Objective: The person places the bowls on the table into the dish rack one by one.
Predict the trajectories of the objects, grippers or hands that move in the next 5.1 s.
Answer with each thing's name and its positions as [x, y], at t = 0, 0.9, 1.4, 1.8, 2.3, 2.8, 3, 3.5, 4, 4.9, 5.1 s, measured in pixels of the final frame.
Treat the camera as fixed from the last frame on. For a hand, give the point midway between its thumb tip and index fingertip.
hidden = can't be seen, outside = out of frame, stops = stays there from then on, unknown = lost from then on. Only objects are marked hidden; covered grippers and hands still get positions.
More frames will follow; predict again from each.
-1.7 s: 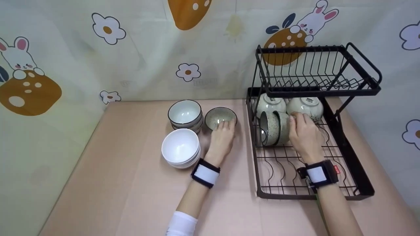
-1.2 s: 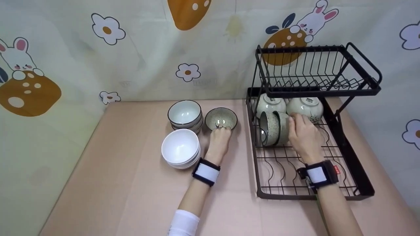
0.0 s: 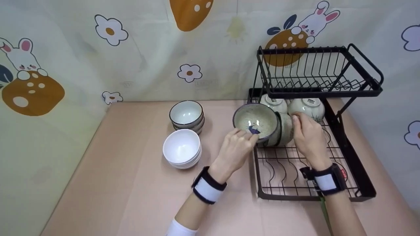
green speckled bowl with dark rim: [255, 123] [284, 134] [313, 127] [322, 123] [320, 121] [314, 122] [311, 124] [300, 127] stops
left hand: [248, 141] [275, 154] [271, 152] [256, 165] stops
right hand: [292, 118] [292, 125] [325, 119] [337, 116] [334, 113] [325, 114] [319, 115] [304, 116] [296, 118] [312, 117] [312, 119]

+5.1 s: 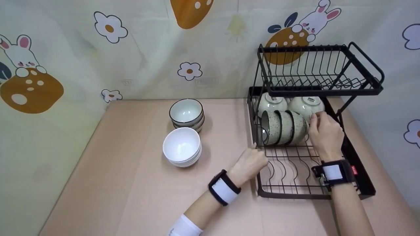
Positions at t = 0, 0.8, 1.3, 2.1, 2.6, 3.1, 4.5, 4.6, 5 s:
white bowl: [182, 145] [180, 145] [181, 145] [222, 115] [269, 130] [276, 135] [324, 120] [321, 121] [314, 125]
left hand: [256, 162] [200, 142] [198, 143] [222, 137] [259, 152] [271, 157] [257, 167] stops
right hand: [312, 117] [311, 118] [311, 119] [310, 116] [285, 127] [285, 126] [333, 112] [328, 113] [315, 115]

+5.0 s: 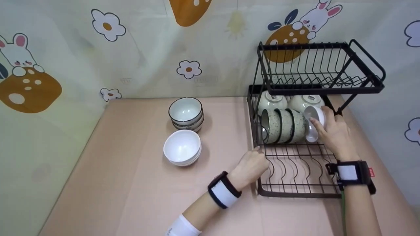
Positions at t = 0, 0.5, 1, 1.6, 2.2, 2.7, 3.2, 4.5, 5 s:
white bowl: [182, 147] [182, 147] [182, 147] [182, 147] [179, 146] [180, 144] [207, 119] [288, 130] [305, 120]
left hand: [257, 166] [257, 166] [257, 166] [219, 134] [200, 144] [199, 143] [214, 137] [274, 152] [263, 152]
right hand: [315, 114] [312, 117] [310, 118] [315, 115] [314, 117] [314, 117] [318, 114] [302, 115] [322, 109]

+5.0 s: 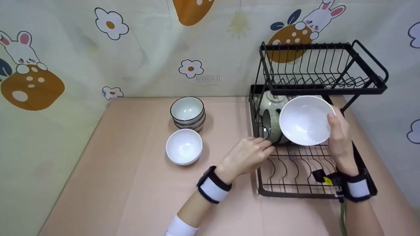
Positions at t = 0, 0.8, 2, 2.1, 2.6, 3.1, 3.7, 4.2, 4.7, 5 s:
white bowl: [306, 121] [333, 117] [328, 123] [328, 124] [325, 126] stops
left hand: [265, 152] [254, 161] [252, 160] [252, 160] [253, 160] [252, 160] [235, 149] [203, 141] [200, 143] [199, 143]
right hand: [324, 110] [347, 109] [332, 114] [330, 114] [326, 118] [322, 118] stops

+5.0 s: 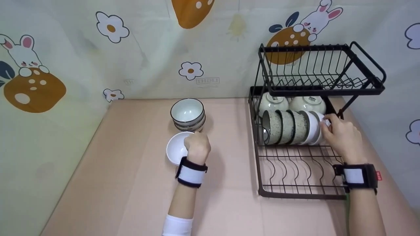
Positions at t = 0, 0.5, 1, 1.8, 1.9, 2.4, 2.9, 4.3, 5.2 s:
white bowl: [181, 148] [182, 143] [216, 122] [275, 133] [276, 133] [279, 137] [284, 147] [270, 165] [272, 165]
left hand: [199, 145] [199, 142] [213, 140] [257, 150] [259, 151] [261, 154] [251, 159] stops
right hand: [321, 122] [321, 122] [317, 121] [291, 126] [291, 125] [289, 125] [287, 132] [264, 153] [278, 137]

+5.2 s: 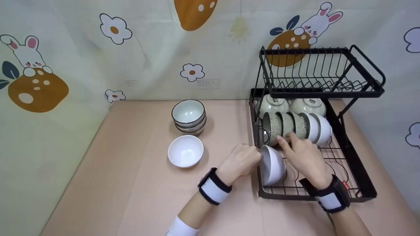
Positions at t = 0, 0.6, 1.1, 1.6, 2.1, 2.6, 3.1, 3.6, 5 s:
white bowl: [186, 151] [186, 151] [183, 151] [183, 152] [190, 145] [228, 120] [264, 125] [278, 133] [298, 132]
left hand: [250, 161] [211, 146] [204, 147] [202, 146] [208, 147] [224, 136] [250, 141] [259, 149] [251, 155]
right hand: [279, 139] [284, 134] [284, 135] [285, 134] [285, 134] [284, 133] [291, 125] [294, 124] [312, 120]

